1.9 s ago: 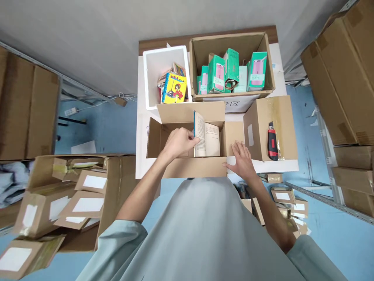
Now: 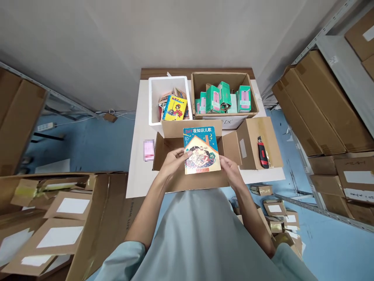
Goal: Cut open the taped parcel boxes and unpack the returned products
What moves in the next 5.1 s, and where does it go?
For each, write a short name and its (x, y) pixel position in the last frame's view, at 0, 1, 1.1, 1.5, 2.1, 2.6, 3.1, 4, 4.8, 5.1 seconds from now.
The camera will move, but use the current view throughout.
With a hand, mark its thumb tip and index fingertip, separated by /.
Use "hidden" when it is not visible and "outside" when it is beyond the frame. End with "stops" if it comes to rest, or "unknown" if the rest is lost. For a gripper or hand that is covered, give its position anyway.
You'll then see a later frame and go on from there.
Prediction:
blue children's book: (202, 150) (194, 141) (195, 140) (196, 142) (194, 143) (203, 138) (200, 147) (196, 148) stops
left hand: (195, 153)/(193, 153) (197, 148)/(189, 146) (199, 148)/(190, 146) (179, 146)/(173, 138) (187, 152)/(186, 146) (204, 159)/(205, 149) (187, 151)/(187, 143) (185, 158)/(174, 153) (185, 146)/(179, 157) (171, 140)/(181, 149)
right hand: (221, 157)/(210, 156) (190, 167)/(196, 147) (192, 165)/(197, 147) (205, 154)/(204, 151) (206, 154)/(206, 144) (200, 147)/(201, 143) (209, 149)/(206, 147) (210, 152)/(216, 136) (207, 147)/(211, 156) (218, 144)/(210, 152)

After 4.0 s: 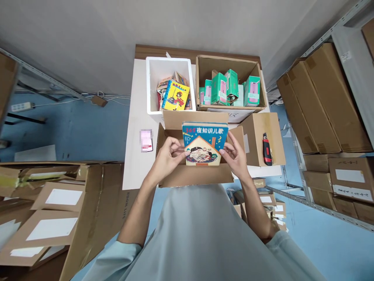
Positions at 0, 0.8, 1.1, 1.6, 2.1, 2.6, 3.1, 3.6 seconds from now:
blue children's book: (204, 144) (205, 146) (207, 143) (204, 142) (222, 143) (201, 140) (181, 147) (211, 147)
left hand: (193, 155)/(180, 147) (195, 142)/(186, 152) (181, 135)/(188, 144) (198, 154)/(189, 139) (219, 168)/(224, 159) (190, 143)/(188, 134) (194, 149)/(196, 145) (210, 151)/(205, 138)
right hand: (220, 149)/(225, 132) (219, 144)/(220, 153) (231, 142)/(219, 149) (216, 150)/(217, 144) (213, 145)/(207, 152) (214, 148)/(220, 147) (187, 170)/(187, 172) (231, 152)/(232, 143)

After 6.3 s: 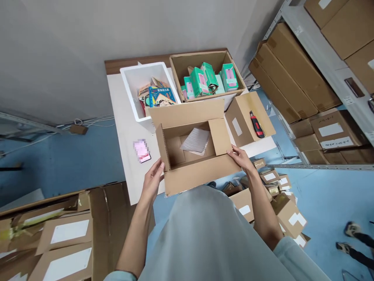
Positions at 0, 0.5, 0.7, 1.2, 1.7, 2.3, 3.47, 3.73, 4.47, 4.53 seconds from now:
open cardboard box: (192, 145) (247, 131) (329, 156) (369, 221) (295, 230) (295, 230) hidden hidden hidden hidden
red and black utility knife: (257, 126) (257, 126) (257, 126) (257, 126) (257, 126) (257, 126) (277, 122) (274, 124) (264, 128) (264, 130)
right hand: (226, 151)/(223, 144) (316, 173)/(306, 149) outside (365, 266)/(352, 252) (322, 245)/(317, 243) (270, 152)/(266, 149) (275, 129)/(277, 126) (263, 139)/(261, 137) (262, 128)/(256, 134) (257, 132)/(252, 138)

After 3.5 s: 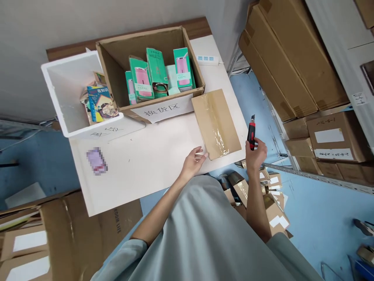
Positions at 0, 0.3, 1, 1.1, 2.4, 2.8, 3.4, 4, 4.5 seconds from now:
taped cardboard parcel: (216, 125) (215, 124) (209, 129) (206, 132) (152, 173) (152, 171) (156, 161) (155, 158) (144, 172)
red and black utility knife: (252, 133) (246, 135) (231, 142) (230, 145) stops
left hand: (206, 154)/(202, 148) (214, 151)/(207, 148) (193, 156)/(192, 152) (186, 158)/(185, 154) (123, 204)/(124, 188) (133, 194)/(132, 190) (124, 187)/(133, 182) (130, 194)/(131, 188) (92, 192)/(101, 187)
right hand: (246, 143)/(251, 138) (238, 149)/(237, 145) (223, 147)/(220, 150) (215, 153)/(215, 154) (175, 181)/(182, 172) (170, 179)/(174, 171) unknown

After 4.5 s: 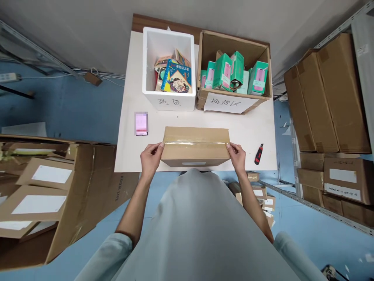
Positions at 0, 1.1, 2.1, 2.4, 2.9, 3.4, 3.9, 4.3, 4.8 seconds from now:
taped cardboard parcel: (196, 146) (212, 154) (172, 153) (173, 151) (199, 153) (199, 155) (208, 145) stops
red and black utility knife: (258, 154) (258, 154) (258, 154) (258, 154) (258, 154) (258, 154) (258, 154) (260, 154) (251, 147)
left hand: (164, 144)/(164, 144) (204, 163)/(206, 157) (132, 152)/(132, 155) (134, 152)/(133, 155) (173, 161)/(169, 159) (172, 161)/(168, 159) (181, 144)/(176, 145) stops
right hand: (229, 144)/(229, 143) (249, 155)/(247, 155) (159, 163)/(171, 162) (164, 158)/(175, 158) (228, 150)/(231, 151) (229, 154)/(230, 156) (244, 143)/(240, 146) (258, 154)/(264, 154) (252, 146)/(248, 150)

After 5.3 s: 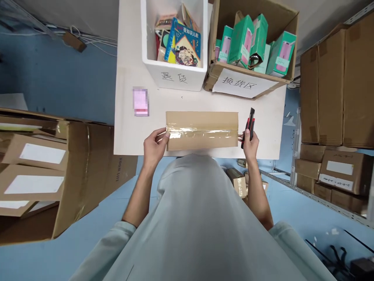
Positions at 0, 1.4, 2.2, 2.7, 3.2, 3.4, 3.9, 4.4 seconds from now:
taped cardboard parcel: (202, 130) (193, 134) (200, 133) stops
red and black utility knife: (249, 127) (184, 138) (219, 135) (203, 141) (187, 139) (186, 139) (204, 137) (253, 138)
right hand: (248, 127)/(244, 134) (196, 140)/(187, 135) (234, 140)/(221, 134) (217, 142)/(205, 137) (201, 141)/(187, 135) (199, 143)/(186, 135) (218, 143)/(206, 135) (265, 142)/(255, 136)

